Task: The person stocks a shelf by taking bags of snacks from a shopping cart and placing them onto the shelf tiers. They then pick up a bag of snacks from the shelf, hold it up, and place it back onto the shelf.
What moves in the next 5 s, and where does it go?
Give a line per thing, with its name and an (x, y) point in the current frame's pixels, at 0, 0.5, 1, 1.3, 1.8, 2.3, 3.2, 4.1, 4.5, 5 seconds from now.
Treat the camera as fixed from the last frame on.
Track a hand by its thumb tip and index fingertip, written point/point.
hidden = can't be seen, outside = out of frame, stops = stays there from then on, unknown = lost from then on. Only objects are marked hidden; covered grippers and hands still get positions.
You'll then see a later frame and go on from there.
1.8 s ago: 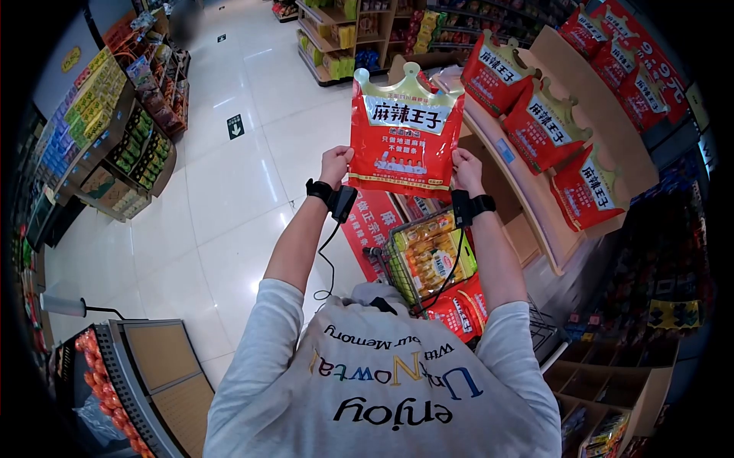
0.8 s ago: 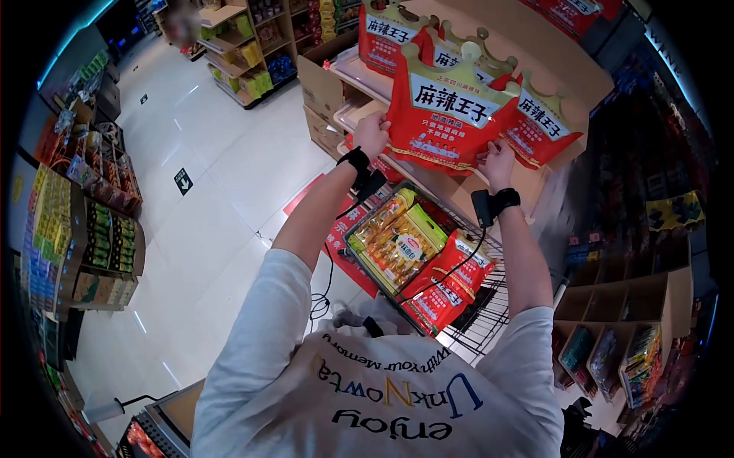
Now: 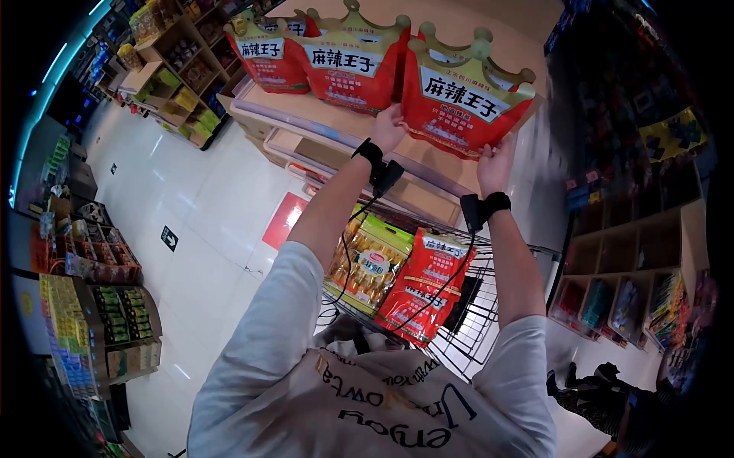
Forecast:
red crown-topped snack bag with gold stripe: (442, 259) (442, 259) (442, 259) (439, 263) (428, 267) (345, 263) (203, 238) (327, 155) (454, 108) (460, 134)
left hand: (403, 121)/(402, 103) (348, 221)/(350, 216) (366, 291)/(368, 289) (402, 282)/(400, 276) (393, 279)/(390, 280) (316, 289)/(314, 284) (181, 280)/(187, 278) (270, 192)/(271, 197) (382, 123)/(382, 118) (409, 142)/(409, 124)
right hand: (489, 145)/(496, 135) (439, 195)/(449, 176) (417, 277)/(420, 269) (457, 272)/(465, 275) (440, 279)/(444, 282) (373, 259)/(376, 264) (236, 233)/(238, 232) (381, 172)/(385, 174) (491, 143)/(496, 140) (490, 162)/(501, 158)

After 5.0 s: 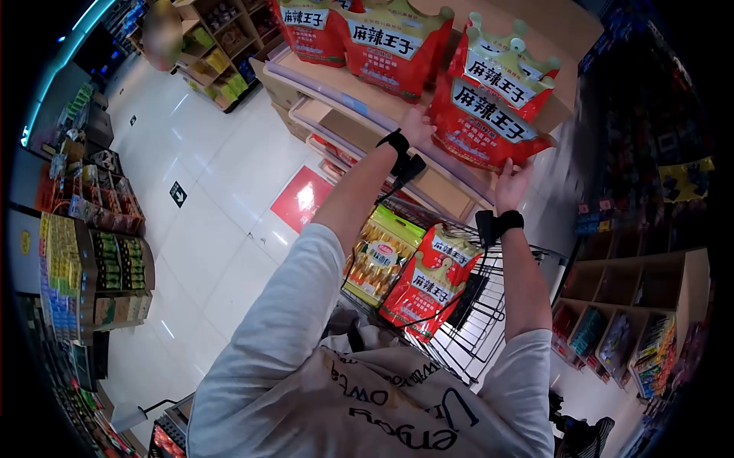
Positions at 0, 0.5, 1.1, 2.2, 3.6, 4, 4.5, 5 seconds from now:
red crown-topped snack bag with green stripe: (420, 298) (420, 298) (425, 294) (219, 180) (227, 146) (284, 70) (380, 65) (375, 59)
left hand: (434, 125)/(436, 108) (394, 184)/(393, 177) (397, 303)/(388, 292) (195, 199)/(200, 201) (200, 162)/(204, 164) (246, 90)/(246, 90) (332, 66)/(332, 65) (289, 151)/(294, 146)
right hand: (510, 157)/(521, 156) (494, 216)/(506, 216) (441, 312)/(444, 314) (259, 179)/(261, 175) (268, 146)/(270, 145) (335, 82)/(340, 82) (419, 95)/(427, 95) (368, 161)/(372, 155)

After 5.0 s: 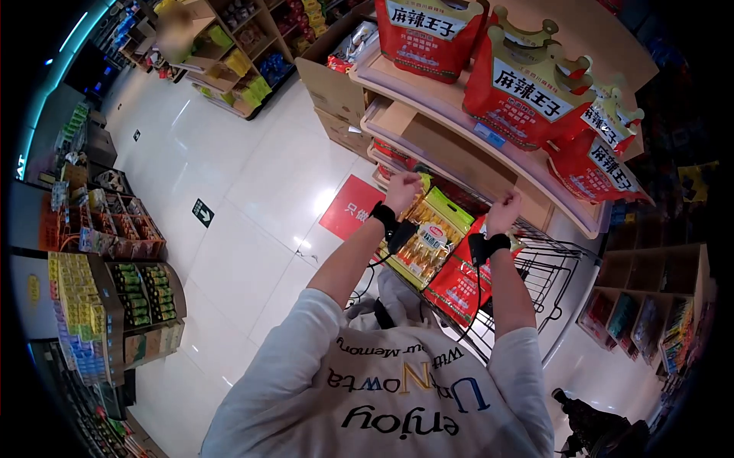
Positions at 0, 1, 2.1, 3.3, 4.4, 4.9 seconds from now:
red crown-topped snack bag with green stripe: (479, 243) (482, 248) (382, 238) (260, 231) (354, 66) (413, 45)
left hand: (418, 182)/(420, 175) (456, 257)/(451, 252) (338, 258)/(344, 259) (239, 259)/(249, 255) (304, 84)/(306, 89) (365, 46)/(367, 42)
right hand: (506, 197)/(510, 191) (493, 270)/(499, 271) (415, 218)/(414, 218) (304, 191)/(303, 189) (412, 57)/(411, 56) (455, 60)/(456, 57)

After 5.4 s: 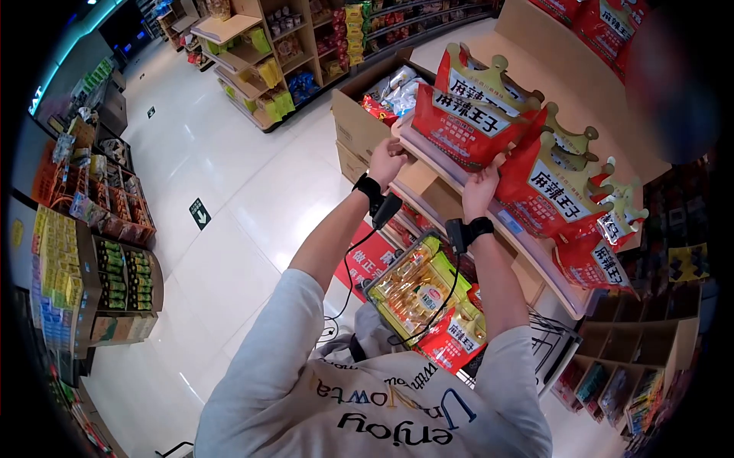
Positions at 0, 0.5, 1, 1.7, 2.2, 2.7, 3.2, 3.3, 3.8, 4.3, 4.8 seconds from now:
red crown-topped snack bag with green stripe: (455, 338) (455, 338) (455, 338) (463, 336) (417, 309) (320, 310) (302, 306) (304, 303) (328, 294) (523, 216) (559, 198)
left hand: (402, 158)/(398, 140) (376, 307)/(376, 303) (419, 332)/(417, 327) (444, 336)/(438, 332) (385, 316)/(385, 318) (270, 342)/(273, 330) (250, 340)/(252, 325) (252, 340)/(254, 325) (283, 329)/(281, 324) (458, 218)/(454, 214) (519, 201)/(512, 172)
right hand: (476, 174)/(490, 161) (419, 307)/(421, 300) (448, 335)/(449, 332) (477, 345)/(478, 346) (441, 299)/(436, 300) (375, 263)/(370, 256) (368, 255)/(362, 249) (368, 255)/(363, 249) (390, 255)/(386, 247) (563, 241)/(560, 236) (585, 240)/(581, 238)

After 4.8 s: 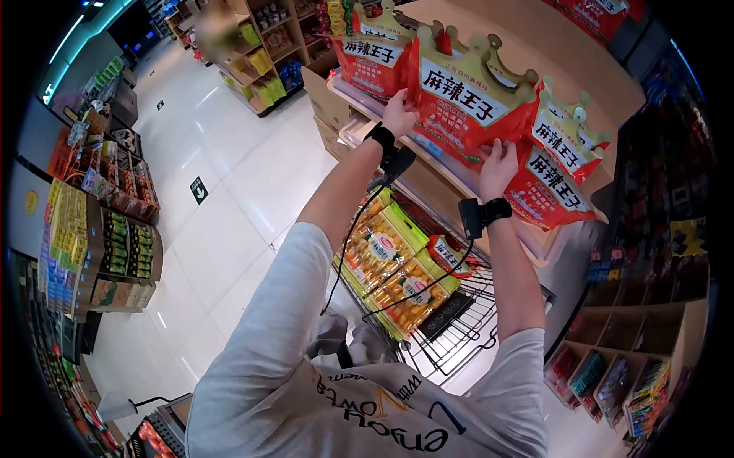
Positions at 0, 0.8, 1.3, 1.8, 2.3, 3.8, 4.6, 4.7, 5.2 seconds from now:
red crown-topped snack bag with green stripe: (448, 255) (448, 255) (448, 255) (448, 255) (432, 249) (284, 187) (266, 180) (268, 179) (277, 181)
left hand: (417, 111)/(407, 87) (420, 133)/(416, 116) (387, 265)/(388, 261) (401, 272)/(403, 265) (382, 273)/(382, 270) (239, 202)/(244, 201) (229, 201)/(235, 200) (230, 202)/(236, 200) (236, 204)/(241, 204)
right hand: (498, 139)/(496, 139) (480, 158)/(493, 148) (428, 286)/(430, 279) (454, 265)/(464, 261) (443, 260)/(443, 257) (323, 187)/(321, 187) (297, 176)/(299, 181) (304, 175)/(305, 181) (320, 175)/(317, 180)

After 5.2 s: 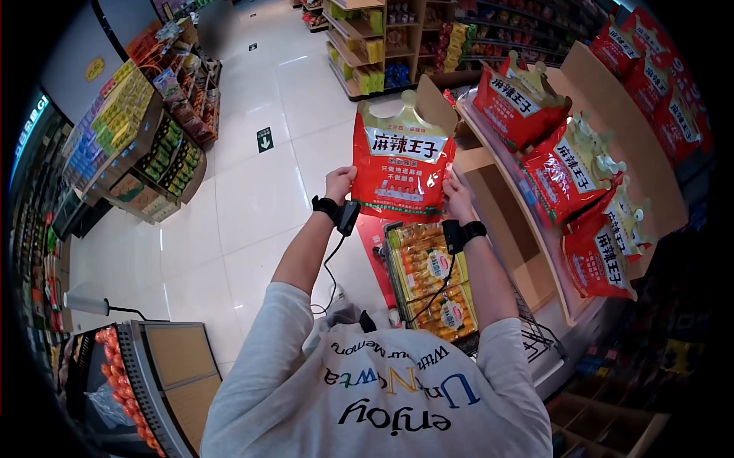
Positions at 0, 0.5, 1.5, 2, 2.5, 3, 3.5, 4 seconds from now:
red crown-topped snack bag with green stripe: (401, 163) (490, 187) (596, 235) (603, 264) (602, 258) stops
left hand: (356, 164)/(358, 167) (452, 172)/(447, 172) (572, 213)/(570, 207) (576, 260)/(584, 231) (531, 248)/(535, 235) (361, 231)/(363, 227) (276, 193)/(280, 192) (239, 177)/(244, 176)
right hand: (445, 176)/(441, 179) (523, 213)/(521, 216) (612, 273)/(611, 270) (599, 299)/(603, 300) (555, 287)/(574, 282) (455, 246)/(458, 237) (349, 173)/(353, 167) (325, 153)/(330, 149)

